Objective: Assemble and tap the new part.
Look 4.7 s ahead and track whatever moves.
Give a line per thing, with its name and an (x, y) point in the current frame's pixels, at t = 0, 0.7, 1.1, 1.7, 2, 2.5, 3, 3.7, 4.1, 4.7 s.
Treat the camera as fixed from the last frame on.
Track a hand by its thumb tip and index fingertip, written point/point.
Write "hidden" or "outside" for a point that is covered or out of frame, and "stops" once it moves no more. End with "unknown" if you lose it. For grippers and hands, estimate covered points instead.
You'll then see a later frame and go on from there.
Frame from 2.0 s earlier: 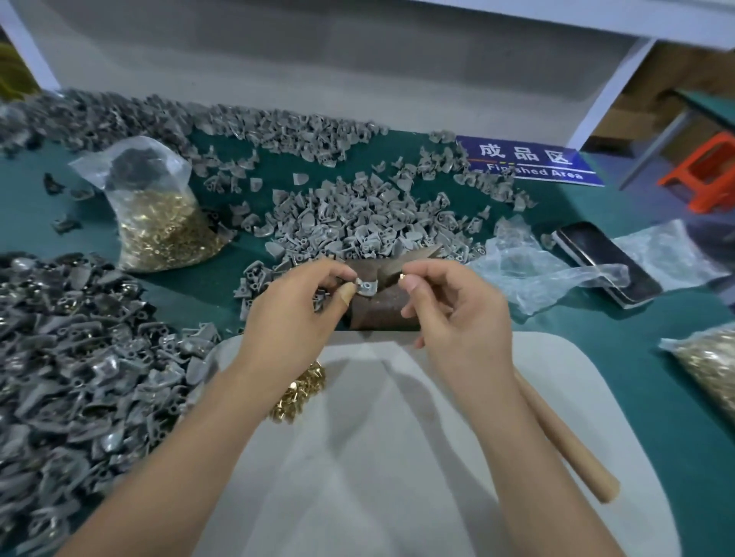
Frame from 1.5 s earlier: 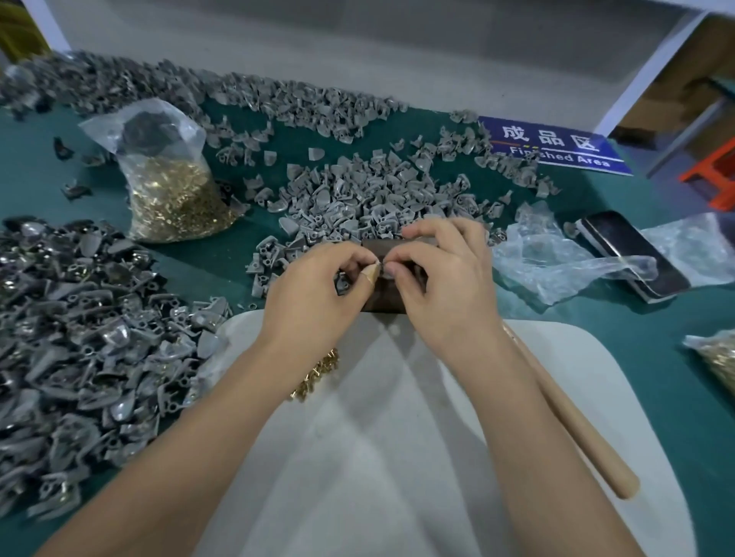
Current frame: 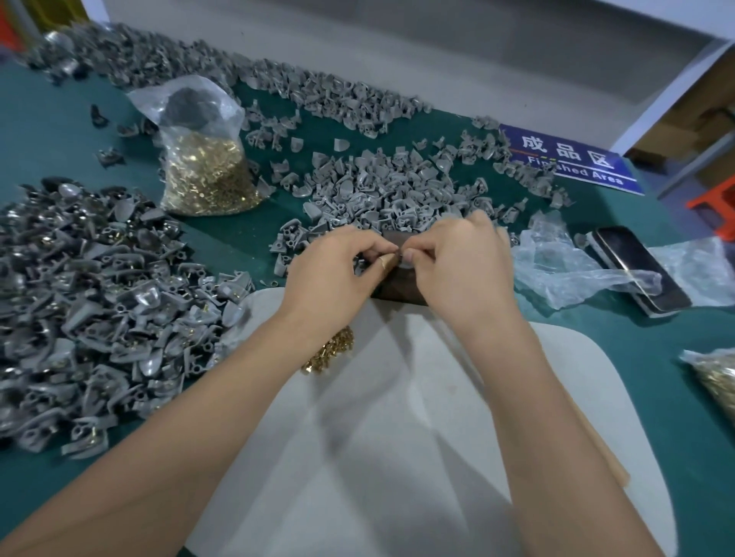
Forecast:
wooden-handled hammer: (580, 415) (539, 352) (519, 321) (541, 304) (563, 305) (556, 329) (545, 324) (553, 324) (546, 332) (551, 331)
right hand: (411, 238)/(402, 253) (406, 244)/(401, 257) (467, 254)/(468, 264) (486, 239)/(489, 210) (499, 239)/(500, 206) (463, 250)/(458, 228) (458, 248)/(452, 229) (483, 239)/(480, 217) (452, 252)/(445, 231) (462, 251)/(458, 227)

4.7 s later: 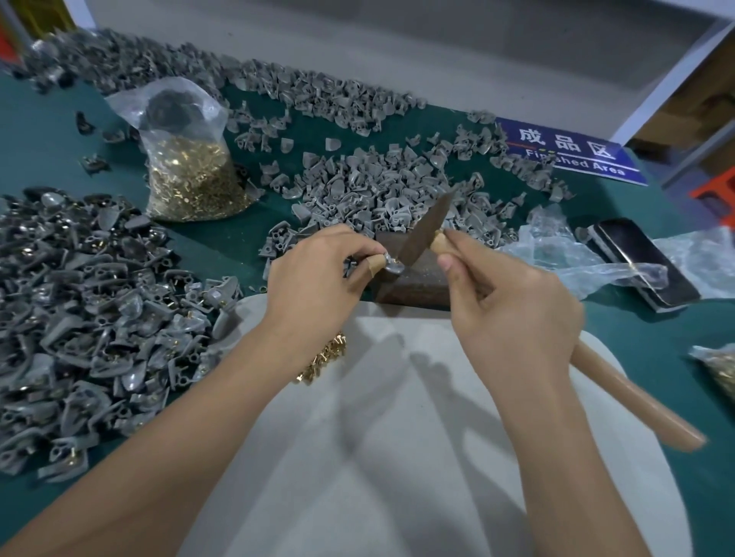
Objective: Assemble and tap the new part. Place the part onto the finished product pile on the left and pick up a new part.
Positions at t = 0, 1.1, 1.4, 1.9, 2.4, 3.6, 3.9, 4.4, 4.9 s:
wooden-handled hammer: (551, 333) (541, 325) (532, 341) (520, 353) stops
small gray plastic part: (393, 265) (394, 263) (395, 260) (258, 285) (200, 337) hidden hidden hidden hidden
small gray plastic part: hidden hidden hidden hidden hidden (270, 268) (269, 268) (267, 254) (376, 257)
small brass pin: hidden hidden hidden hidden hidden hidden hidden (350, 332) (382, 304)
left hand: (383, 251)/(385, 254) (380, 254)/(382, 253) (379, 255)/(381, 255) (273, 276)/(270, 286) (217, 335)/(211, 328) (268, 271)/(262, 242) (263, 267)/(265, 249) (260, 257)/(274, 232) (365, 255)/(378, 252)
right hand: (456, 250)/(451, 225) (477, 265)/(489, 236) (459, 269)/(458, 254) (351, 294)/(346, 292) (310, 329)/(304, 329) (346, 348)/(341, 343) (350, 339)/(341, 338) (360, 340)/(349, 332) (383, 306)/(381, 305)

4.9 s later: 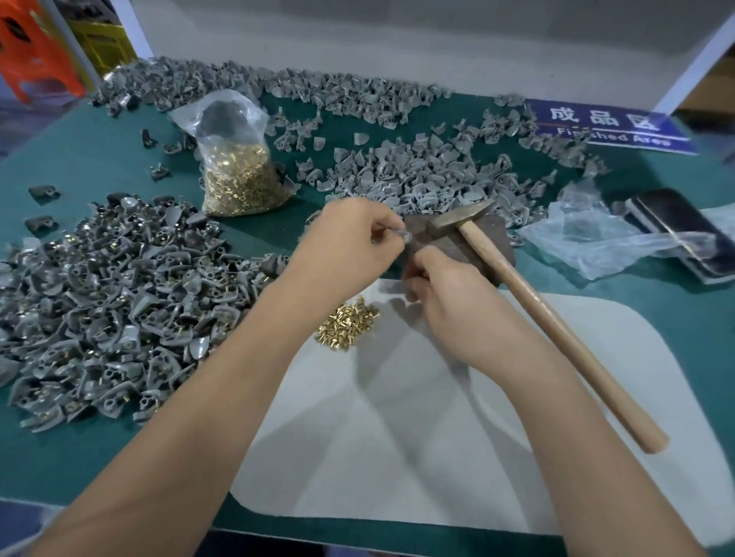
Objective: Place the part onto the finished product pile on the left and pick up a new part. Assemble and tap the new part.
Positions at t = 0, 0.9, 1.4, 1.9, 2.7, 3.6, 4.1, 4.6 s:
small gray plastic part: (403, 235) (425, 243) stops
small brass pin: (410, 278) (464, 226) (468, 221) (450, 235) (423, 240) stops
left hand: (393, 233)/(405, 231) (444, 251)/(430, 229) (424, 247)/(430, 220) (422, 244)/(419, 238) stops
right hand: (412, 280)/(410, 280) (482, 232)/(467, 219) (478, 228)/(471, 215) (458, 235)/(459, 237) (431, 241)/(429, 245) (432, 243)/(424, 252) (430, 247)/(419, 246) (431, 242)/(427, 246)

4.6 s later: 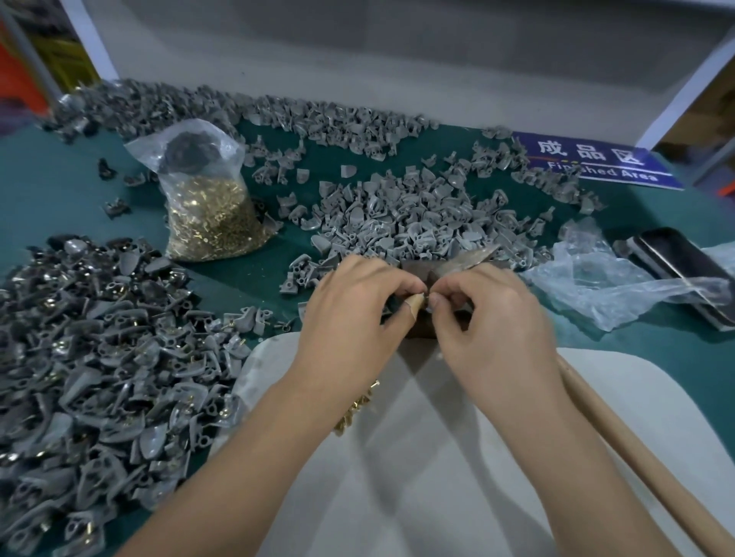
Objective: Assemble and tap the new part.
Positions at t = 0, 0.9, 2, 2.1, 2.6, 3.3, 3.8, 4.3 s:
wooden-handled hammer: (588, 402) (588, 402) (636, 377) (625, 385) (608, 373) (601, 379) (613, 385) (601, 379)
right hand: (437, 296)/(432, 301) (442, 291)/(434, 306) (509, 271)/(509, 236) (486, 286)/(480, 256) (493, 282)/(488, 248) (491, 283)/(484, 253) (485, 286)/(479, 254) (481, 283)/(474, 248)

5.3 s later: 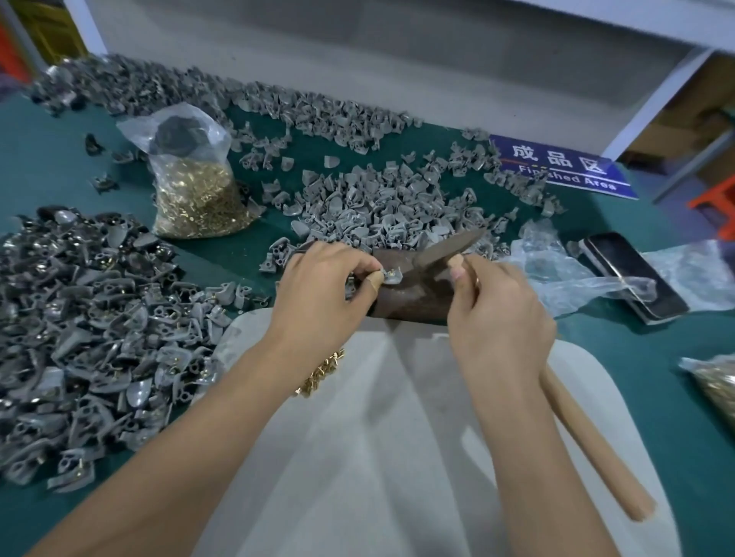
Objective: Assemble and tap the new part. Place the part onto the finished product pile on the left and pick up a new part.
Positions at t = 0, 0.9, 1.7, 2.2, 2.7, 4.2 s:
wooden-handled hammer: (540, 373) (516, 387) stops
small gray plastic part: (392, 276) (203, 321) hidden hidden hidden hidden
small gray plastic part: hidden hidden hidden (280, 290) (281, 289) (351, 279)
left hand: (378, 272)/(380, 273) (212, 310)/(214, 308) (247, 334)/(245, 321) (279, 288)/(286, 265) (272, 285)/(281, 284) (345, 276)/(353, 269)
right hand: (469, 264)/(467, 272) (309, 324)/(306, 310) (297, 346)/(289, 331) (338, 334)/(326, 331) (359, 354)/(347, 347) (355, 348)/(352, 349)

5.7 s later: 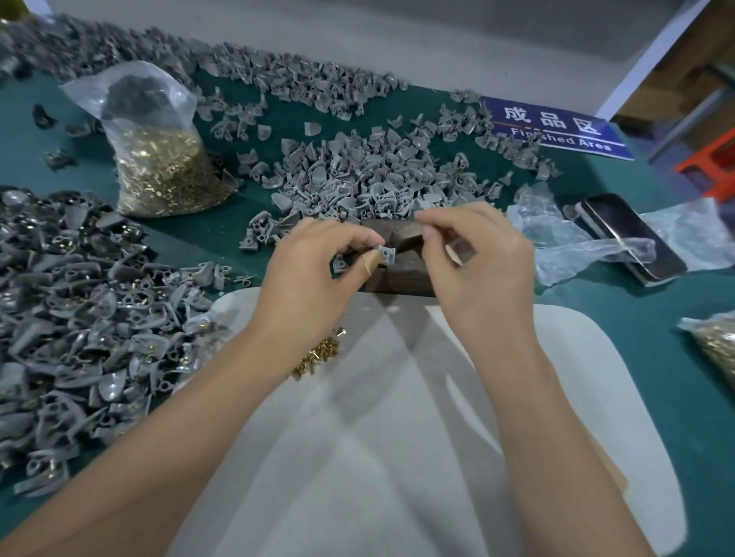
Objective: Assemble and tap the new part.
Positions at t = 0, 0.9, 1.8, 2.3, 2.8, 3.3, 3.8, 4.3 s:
small brass pin: (421, 225) (381, 252) stops
right hand: (439, 231)/(422, 215) (386, 251)/(383, 249) (395, 252)/(382, 250) (393, 254)/(389, 257) (394, 251)/(386, 265) (393, 255)/(387, 264) (393, 254)/(385, 261) (416, 235)/(415, 236)

